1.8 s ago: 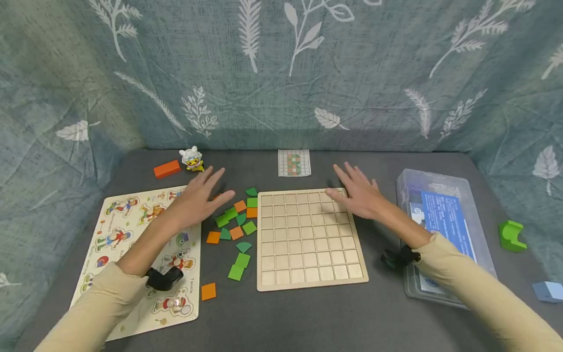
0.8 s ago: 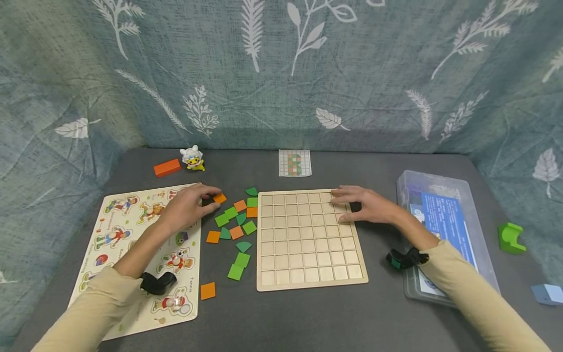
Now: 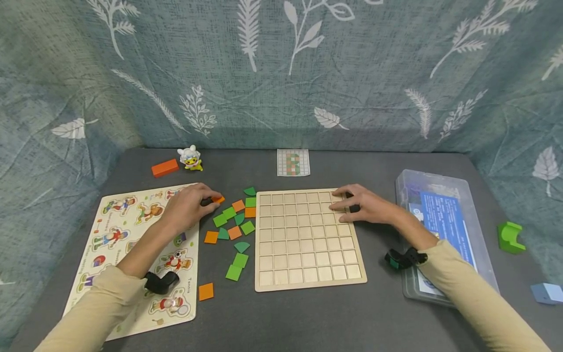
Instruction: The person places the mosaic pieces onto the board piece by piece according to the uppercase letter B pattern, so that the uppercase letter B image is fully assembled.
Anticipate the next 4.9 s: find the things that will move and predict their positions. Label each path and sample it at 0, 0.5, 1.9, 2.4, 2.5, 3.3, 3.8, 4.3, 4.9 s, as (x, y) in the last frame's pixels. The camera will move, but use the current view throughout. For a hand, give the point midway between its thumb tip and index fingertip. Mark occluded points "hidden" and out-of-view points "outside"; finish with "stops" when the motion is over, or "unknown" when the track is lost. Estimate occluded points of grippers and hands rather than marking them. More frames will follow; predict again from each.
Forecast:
orange square tile: (219, 199) (228, 197) (291, 209) stops
light green square tile: (251, 202) (251, 202) (251, 202) (251, 202) (251, 202) (252, 202) (251, 201) (288, 206) (302, 207)
left hand: (211, 201) (221, 198) (281, 211) (247, 191) (239, 191) (242, 201) (242, 202) (277, 207) (292, 209)

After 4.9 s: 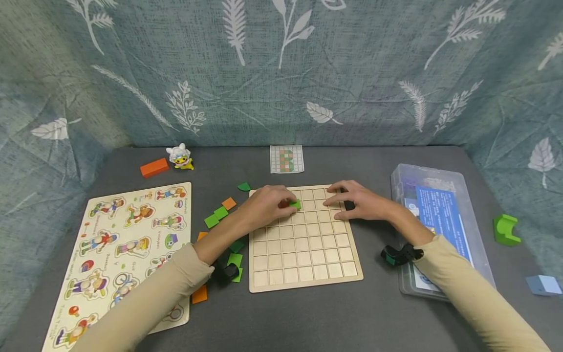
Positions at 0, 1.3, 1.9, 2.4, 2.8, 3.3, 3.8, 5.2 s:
dark green quarter-circle tile: (244, 187) (244, 187) (244, 187) (244, 187) (249, 183) (296, 188) (305, 191) (311, 206)
left hand: (286, 207) (261, 188) (235, 185) (236, 188) (241, 185) (285, 190) (294, 193) (300, 206)

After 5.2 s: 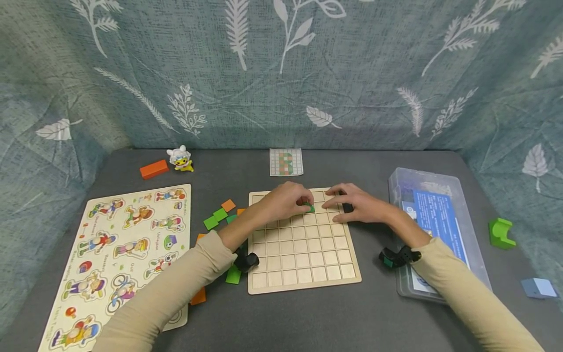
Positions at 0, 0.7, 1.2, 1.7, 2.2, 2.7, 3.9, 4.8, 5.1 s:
light green square tile: (211, 223) (211, 223) (211, 223) (211, 222) (209, 223) (227, 217) (288, 222) stops
left hand: (300, 208) (257, 196) (204, 223) (206, 228) (205, 226) (230, 219) (275, 225) (221, 200) (221, 203)

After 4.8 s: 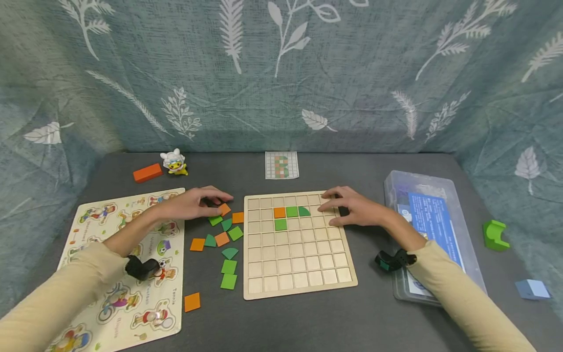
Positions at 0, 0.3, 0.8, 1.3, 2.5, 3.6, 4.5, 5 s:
orange square tile: (224, 209) (224, 209) (223, 210) (224, 209) (284, 237) stops
left hand: (216, 203) (216, 206) (215, 208) (217, 209) (275, 237) (256, 238) (197, 241) (209, 228)

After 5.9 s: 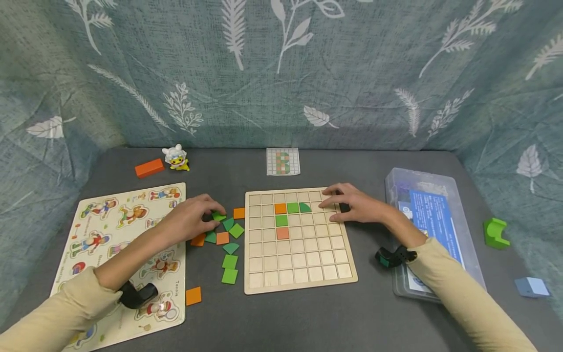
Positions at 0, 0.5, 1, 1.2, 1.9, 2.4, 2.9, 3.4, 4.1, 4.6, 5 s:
light green square tile: (219, 217) (246, 228) (284, 249) (286, 251) (287, 245) stops
orange square tile: (198, 241) (198, 241) (198, 241) (198, 241) (198, 241) (198, 241) (198, 241) (198, 241) (199, 242) (282, 261) (288, 262)
left hand: (213, 219) (239, 229) (273, 250) (275, 251) (275, 246) (264, 249) (200, 235) (191, 239) (195, 241) (270, 261) (274, 264)

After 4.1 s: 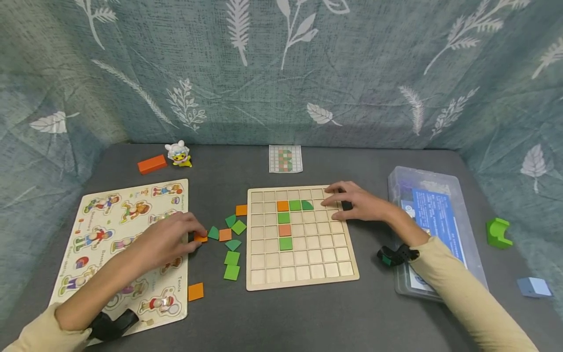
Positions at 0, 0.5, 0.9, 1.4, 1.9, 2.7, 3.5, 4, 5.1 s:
orange square tile: (201, 239) (284, 259) stops
light green square tile: (231, 273) (231, 273) (231, 273) (231, 273) (231, 273) (231, 273) (232, 273) (232, 280) (278, 271)
left hand: (197, 238) (272, 258) (276, 261) (277, 259) (273, 261) (199, 239) (223, 273) (222, 287) (265, 274)

